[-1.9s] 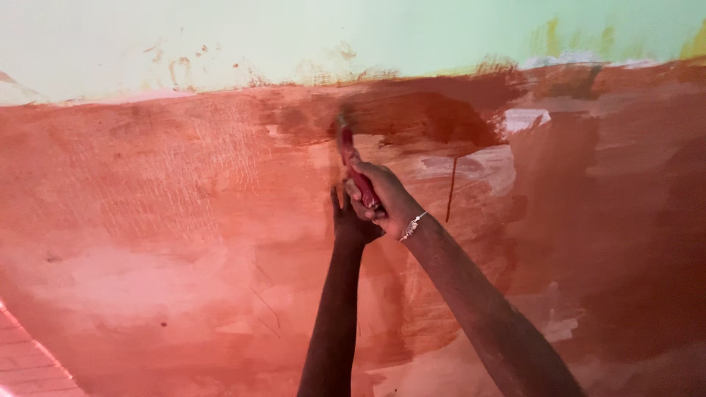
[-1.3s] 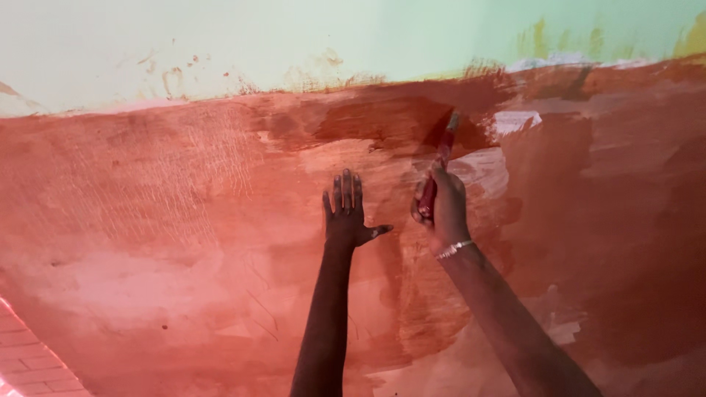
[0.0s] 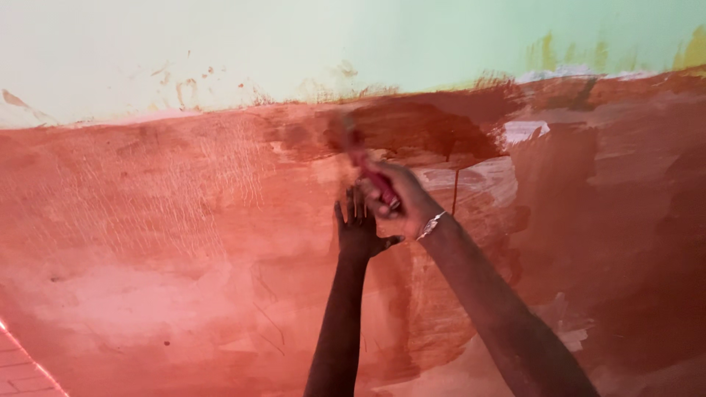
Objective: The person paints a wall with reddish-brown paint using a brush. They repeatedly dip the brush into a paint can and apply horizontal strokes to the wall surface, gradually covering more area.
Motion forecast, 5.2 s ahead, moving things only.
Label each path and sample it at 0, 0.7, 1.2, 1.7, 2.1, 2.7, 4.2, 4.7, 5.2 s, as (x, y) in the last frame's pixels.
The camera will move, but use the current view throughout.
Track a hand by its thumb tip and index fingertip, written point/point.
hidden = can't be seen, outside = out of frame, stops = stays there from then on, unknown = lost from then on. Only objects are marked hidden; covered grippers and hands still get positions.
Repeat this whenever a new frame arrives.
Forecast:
red-handled paintbrush: (363, 161) (352, 176) (490, 148) (431, 157) (500, 146) (483, 153) (360, 201) (410, 191) (394, 190)
left hand: (401, 245)/(370, 193) (405, 250)/(391, 207) (404, 226)/(372, 183) (427, 236)/(395, 186) (429, 238)/(398, 185) (428, 238)/(396, 185) (376, 252)/(359, 201) (384, 257)/(358, 199) (386, 255)/(359, 200)
right hand: (375, 165)/(373, 180) (368, 179)/(365, 196) (487, 155)/(480, 169) (444, 157)/(433, 169) (495, 148)/(490, 170) (488, 150)/(484, 162) (377, 204)/(370, 221) (407, 194)/(404, 203) (397, 186)/(391, 200)

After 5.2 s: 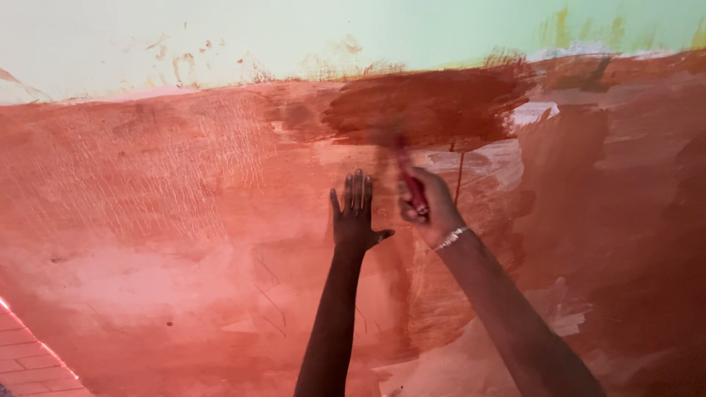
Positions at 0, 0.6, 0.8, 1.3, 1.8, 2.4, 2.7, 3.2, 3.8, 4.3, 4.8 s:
red-handled paintbrush: (406, 168) (345, 179) (412, 161) (357, 170) (449, 139) (394, 140) (398, 135) (420, 131) (419, 138) (508, 129) (528, 131)
left hand: (393, 236)/(366, 179) (388, 226)/(370, 179) (394, 235)/(366, 179) (395, 236)/(378, 194) (395, 234)/(365, 175) (397, 236)/(369, 179) (399, 235)/(371, 179) (401, 236)/(370, 179) (412, 223)/(392, 175) (442, 224)/(415, 167) (443, 228)/(412, 170)
right hand: (409, 164)/(403, 178) (359, 180)/(360, 198) (415, 161)/(412, 178) (366, 175)/(360, 193) (441, 142)/(432, 161) (393, 135)/(390, 157) (395, 135)/(392, 156) (424, 134)/(422, 153) (433, 140)/(425, 151) (503, 119)/(499, 145) (533, 131)/(524, 153)

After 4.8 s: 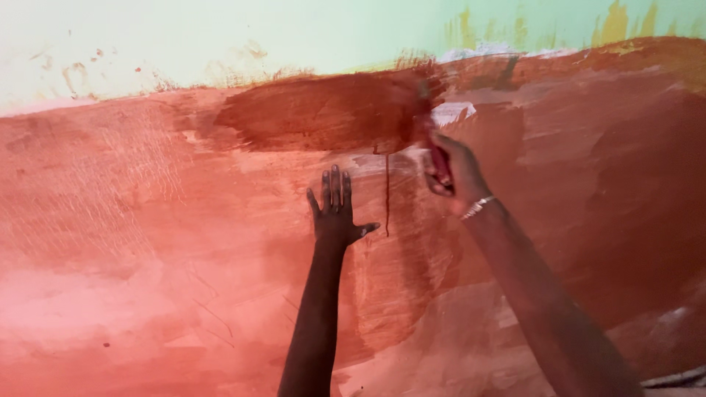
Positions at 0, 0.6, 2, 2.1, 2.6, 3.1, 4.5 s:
red-handled paintbrush: (430, 132) (388, 173) (357, 188) (314, 195) (396, 180) (278, 199) (290, 198)
left hand: (378, 228)/(344, 173) (376, 232)/(344, 175) (338, 243)/(304, 191) (333, 244)/(307, 194) (340, 243)/(306, 189) (331, 241)/(323, 198) (337, 238)/(313, 192)
right hand: (435, 133)/(429, 154) (408, 175)/(406, 191) (357, 190)/(351, 200) (322, 199)/(316, 214) (388, 189)/(381, 201) (290, 204)/(282, 219) (287, 200)/(282, 214)

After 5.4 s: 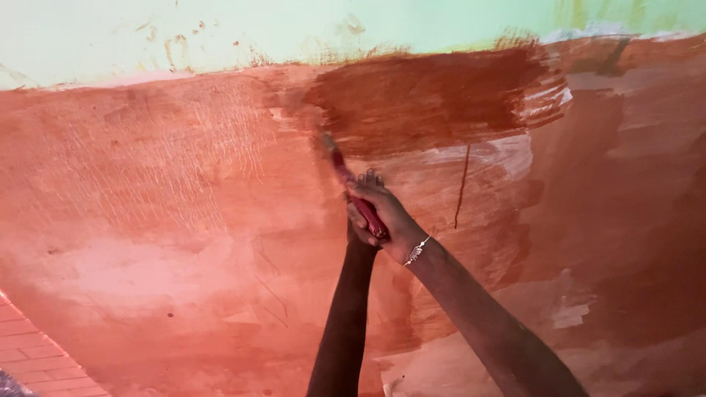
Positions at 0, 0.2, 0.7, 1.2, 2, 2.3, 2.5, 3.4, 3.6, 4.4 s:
red-handled paintbrush: (345, 176) (357, 178) (389, 176) (433, 175) (504, 173) (504, 170) (452, 189) (429, 178) (478, 166) (436, 157)
left hand: (396, 225)/(376, 178) (400, 228)/(376, 179) (401, 230)/(370, 179) (403, 229)/(372, 177) (433, 228)/(413, 177) (444, 229)/(417, 176) (440, 231)/(415, 178) (444, 232)/(428, 182) (451, 233)/(425, 180) (446, 220)/(427, 180)
right hand: (355, 184)/(347, 201) (367, 178)/(360, 193) (391, 177)/(381, 190) (433, 179)/(422, 188) (515, 173)/(506, 183) (505, 175)/(497, 191) (467, 189)/(463, 206) (452, 183)/(435, 198) (486, 165)/(474, 178) (444, 156)/(433, 171)

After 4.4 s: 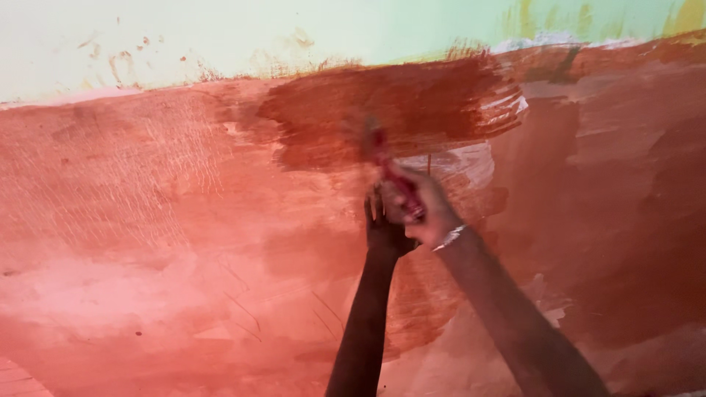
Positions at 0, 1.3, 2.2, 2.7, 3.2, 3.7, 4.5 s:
red-handled paintbrush: (389, 165) (411, 143) (418, 148) (354, 185) (380, 197) (475, 175) (528, 167)
left hand: (413, 226)/(396, 186) (375, 234)/(345, 180) (381, 238)/(352, 183) (377, 239)/(351, 185) (380, 239)/(351, 185) (370, 233)/(341, 180) (425, 236)/(391, 184)
right hand: (397, 164)/(388, 179) (410, 142)/(403, 158) (412, 142)/(408, 160) (364, 188)/(360, 203) (387, 204)/(380, 217) (477, 179)/(469, 192) (517, 171)/(506, 184)

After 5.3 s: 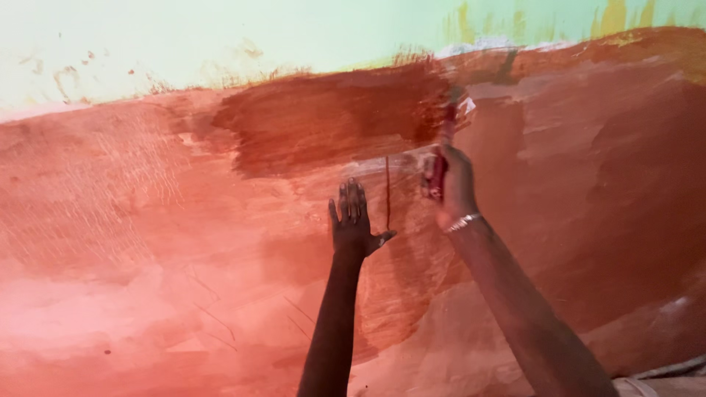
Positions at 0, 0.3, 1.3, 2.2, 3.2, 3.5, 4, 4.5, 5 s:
red-handled paintbrush: (446, 139) (347, 158) (391, 140) (457, 164) (505, 158) (433, 178) (494, 167) (472, 168) (464, 163)
left hand: (395, 236)/(359, 186) (400, 232)/(368, 184) (395, 233)/(359, 185) (389, 234)/(353, 184) (441, 232)/(414, 185) (425, 238)/(408, 191) (438, 235)/(410, 187) stops
right hand: (441, 141)/(433, 154) (357, 159)/(353, 175) (402, 138)/(390, 151) (463, 165)/(458, 176) (498, 163)/(489, 174) (453, 181)/(442, 198) (490, 171)/(484, 182) (482, 168)/(474, 179) (480, 171)/(471, 179)

